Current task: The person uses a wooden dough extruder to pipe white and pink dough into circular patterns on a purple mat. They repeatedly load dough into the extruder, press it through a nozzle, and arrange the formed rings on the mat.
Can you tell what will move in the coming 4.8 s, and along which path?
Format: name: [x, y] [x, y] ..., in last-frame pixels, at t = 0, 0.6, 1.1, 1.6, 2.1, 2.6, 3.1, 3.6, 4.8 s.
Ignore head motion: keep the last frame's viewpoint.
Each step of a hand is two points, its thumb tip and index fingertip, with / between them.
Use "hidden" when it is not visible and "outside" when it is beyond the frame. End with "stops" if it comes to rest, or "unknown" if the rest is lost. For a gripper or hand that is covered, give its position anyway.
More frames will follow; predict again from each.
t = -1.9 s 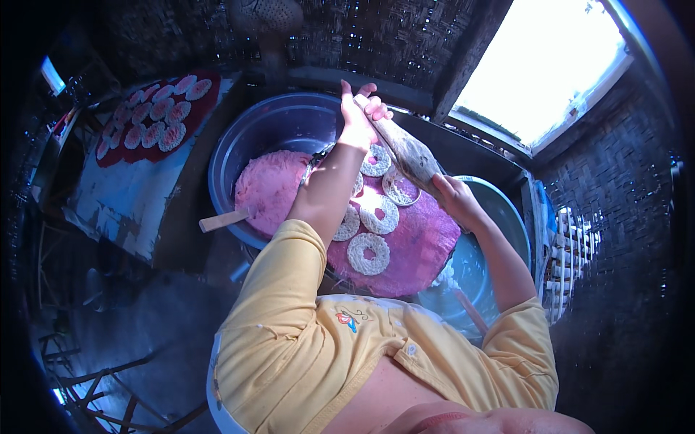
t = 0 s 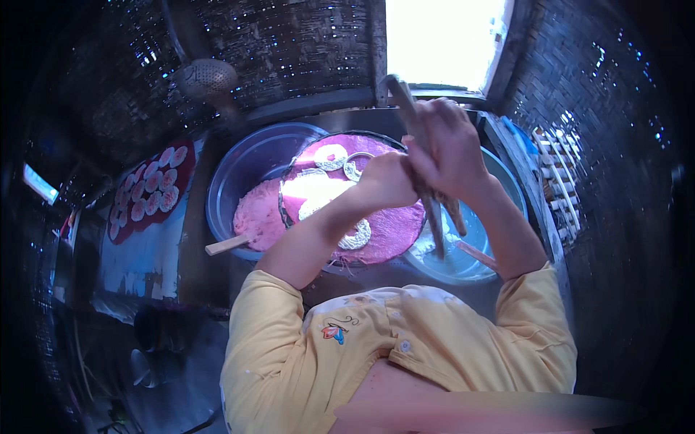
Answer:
wooden extruder plunger with white peg: [424, 146] [533, 178] [510, 167] [494, 173] [408, 112] [388, 106] [392, 105] [387, 101] [432, 135]
wooden extruder barrel with metal nozzle: [421, 187] [359, 194] [368, 182] [381, 199] [345, 192] [345, 193] [349, 191] [350, 194] [355, 200]
left hand: [422, 188]/[417, 175] [370, 207]/[376, 168] [363, 160]/[384, 159] [391, 206]/[406, 178] [336, 166]/[355, 173] [335, 169]/[357, 176] [339, 169]/[370, 172] [335, 171]/[361, 178] [341, 176]/[387, 178]
right hand: [411, 145]/[420, 108] [604, 172]/[617, 158] [582, 178]/[586, 179] [559, 177]/[561, 177] [395, 193]/[418, 144] [384, 198]/[389, 149] [386, 195]/[391, 151] [389, 200]/[387, 161] [388, 214]/[390, 170]

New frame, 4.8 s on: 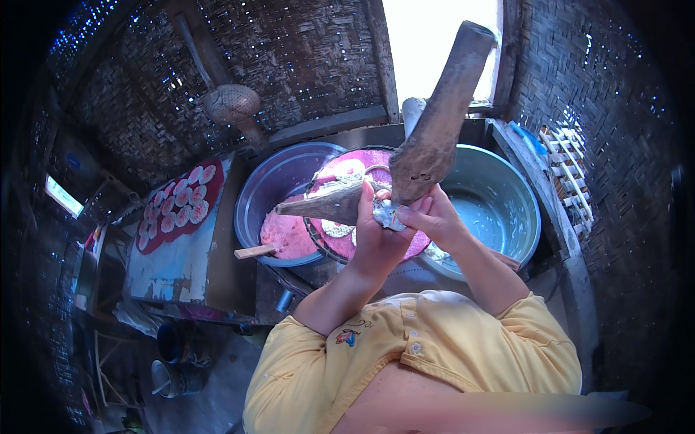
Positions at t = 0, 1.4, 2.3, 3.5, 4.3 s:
wooden extruder plunger with white peg: [432, 141] [399, 138] [438, 148] [435, 167] [435, 164]
wooden extruder barrel with metal nozzle: [369, 204] [366, 218] [367, 217] [360, 215] [359, 211]
left hand: [356, 183]/[395, 181] [352, 192]/[394, 188] [353, 194]/[378, 200] [370, 202]/[386, 191] [374, 205]/[378, 192]
right hand: [400, 214]/[400, 176] [404, 241]/[397, 201] [400, 233]/[406, 189] [394, 228]/[398, 209] [397, 226]/[395, 210]

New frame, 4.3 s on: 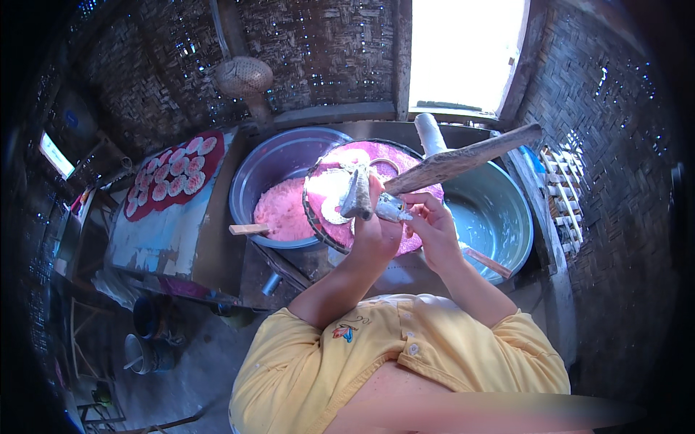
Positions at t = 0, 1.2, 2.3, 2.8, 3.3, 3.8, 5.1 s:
wooden extruder plunger with white peg: [447, 163] [354, 135] [205, 227] [205, 232] [230, 242] [307, 222] [340, 247]
wooden extruder barrel with metal nozzle: [367, 199] [248, 176] [172, 202] [171, 218] [174, 226] [233, 181] [327, 184]
dark-handled spatula coated in white dough: [476, 254] [473, 251] [469, 230] [462, 243] [459, 253] [499, 217] [448, 144]
left hand: [383, 194]/[387, 183] [242, 160]/[262, 160] [159, 216]/[173, 196] [168, 206]/[172, 191] [175, 216]/[183, 203] [265, 193]/[255, 174] [343, 174]/[340, 156]
right hand: [403, 218]/[403, 203] [479, 261]/[485, 252] [462, 234]/[460, 233] [455, 248]/[451, 249] [450, 257]/[445, 256] [508, 222]/[500, 222] [456, 159]/[460, 137]

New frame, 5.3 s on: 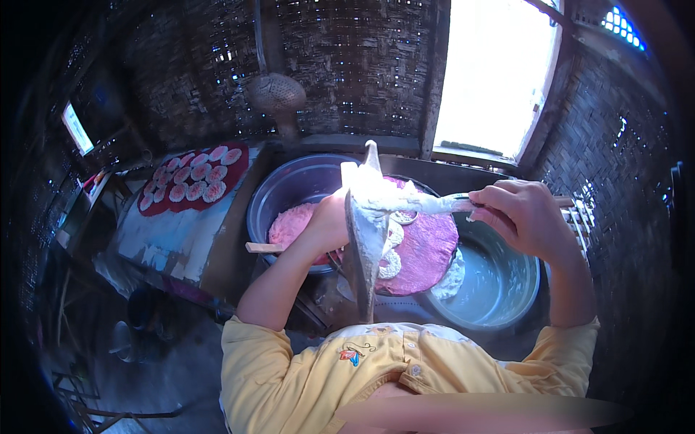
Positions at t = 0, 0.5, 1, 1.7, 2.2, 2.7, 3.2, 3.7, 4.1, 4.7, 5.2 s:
wooden extruder plunger with white peg: [356, 284] [361, 289] [364, 283] [361, 274] [366, 284] [373, 294] [434, 233] [440, 269] [421, 238] [420, 215] [451, 173]
wooden extruder barrel with metal nozzle: [366, 220] [378, 226] [387, 225] [357, 214] [387, 228] [377, 221] [395, 179] [416, 189] [381, 183] [342, 172] [373, 202]
dark-handled spatula coated in white dough: [462, 203] [453, 221] [488, 205] [471, 210] [475, 219] [465, 232] [499, 228] [488, 246] [512, 240] [492, 266] [477, 284]
left hand: [378, 221]/[372, 193] [394, 225]/[393, 197] [395, 230]/[392, 197] [373, 217]/[376, 195] [396, 234]/[394, 208] [386, 222]/[383, 200] [389, 166]/[401, 164] [416, 187]/[424, 180] [408, 196]/[405, 188] [360, 163]/[374, 145] [381, 225]/[394, 194]
right hand: [477, 219]/[479, 203] [437, 224]/[446, 218] [491, 212]/[501, 203] [475, 224]/[485, 206] [473, 224]/[485, 220] [449, 234]/[456, 227] [501, 240]/[507, 231] [491, 249]/[501, 241] [521, 254]/[522, 249] [491, 238]/[449, 231] [449, 201]/[454, 147]

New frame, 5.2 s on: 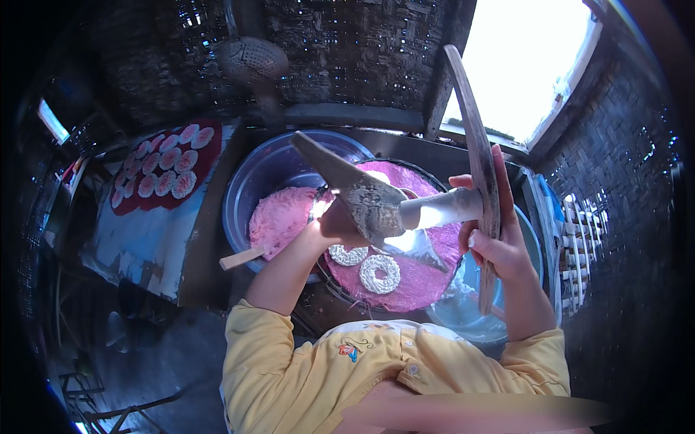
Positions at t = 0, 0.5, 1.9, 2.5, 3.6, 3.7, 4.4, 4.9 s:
wooden extruder plunger with white peg: [481, 197] [433, 186] [425, 167] [434, 180] [236, 238] [224, 245] [222, 257] [469, 228]
wooden extruder barrel with metal nozzle: [371, 204] [402, 212] [409, 191] [419, 198] [271, 234] [261, 242] [264, 257] [430, 239]
thin ring mold: [403, 207] [403, 207] [403, 207] [403, 207] [401, 207] [402, 207] [420, 276] [419, 274]
left hand: [379, 231]/[398, 196] [407, 239]/[417, 201] [330, 114]/[353, 107] [345, 122]/[368, 122] [286, 232]/[284, 220] [281, 236]/[278, 227] [295, 247]/[289, 232] [409, 220]/[415, 166]
right hand: [475, 240]/[487, 157] [426, 261]/[437, 194] [462, 197]/[438, 202] [467, 209]/[454, 219] [422, 202]/[427, 203] [423, 201]/[426, 201] [441, 267]/[448, 266] [494, 267]/[438, 271]

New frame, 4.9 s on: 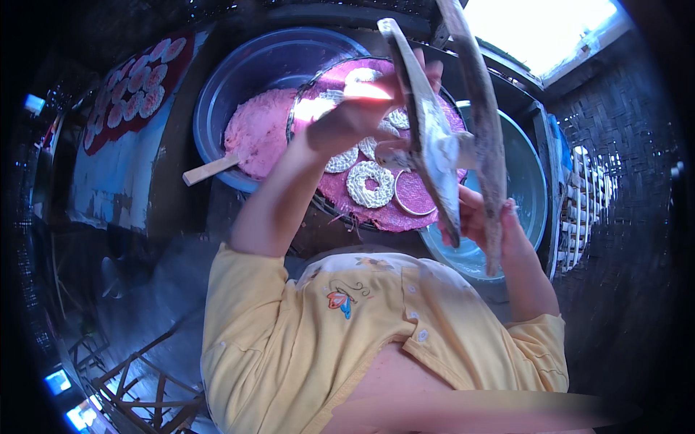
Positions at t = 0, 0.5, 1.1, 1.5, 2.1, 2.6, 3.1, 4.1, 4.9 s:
wooden extruder plunger with white peg: [485, 141] [480, 166] [458, 146] [458, 176] [419, 115] [256, 144] [252, 148] [462, 122] [440, 115]
wooden extruder barrel with metal nozzle: [435, 146] [446, 179] [436, 163] [437, 190] [394, 109] [298, 160] [293, 160] [433, 125] [426, 127]
thin ring mold: [416, 191] [416, 191] [416, 191] [416, 191] [416, 191] [412, 193] [429, 149] stops
left hand: [413, 117]/[423, 58] [367, 59]/[421, 49] [355, 47]/[397, 45] [364, 74]/[401, 77] [415, 144]/[416, 112] [262, 117]/[303, 101] [259, 117]/[301, 109] [407, 73]/[427, 43] [353, 34]/[395, 33]
right hand: [511, 196]/[440, 190] [517, 189]/[474, 215] [487, 175]/[471, 194] [488, 204]/[472, 221] [464, 166]/[440, 163] [437, 185]/[442, 185] [454, 145]/[457, 147] [489, 158]/[447, 177] [473, 140]/[461, 169]

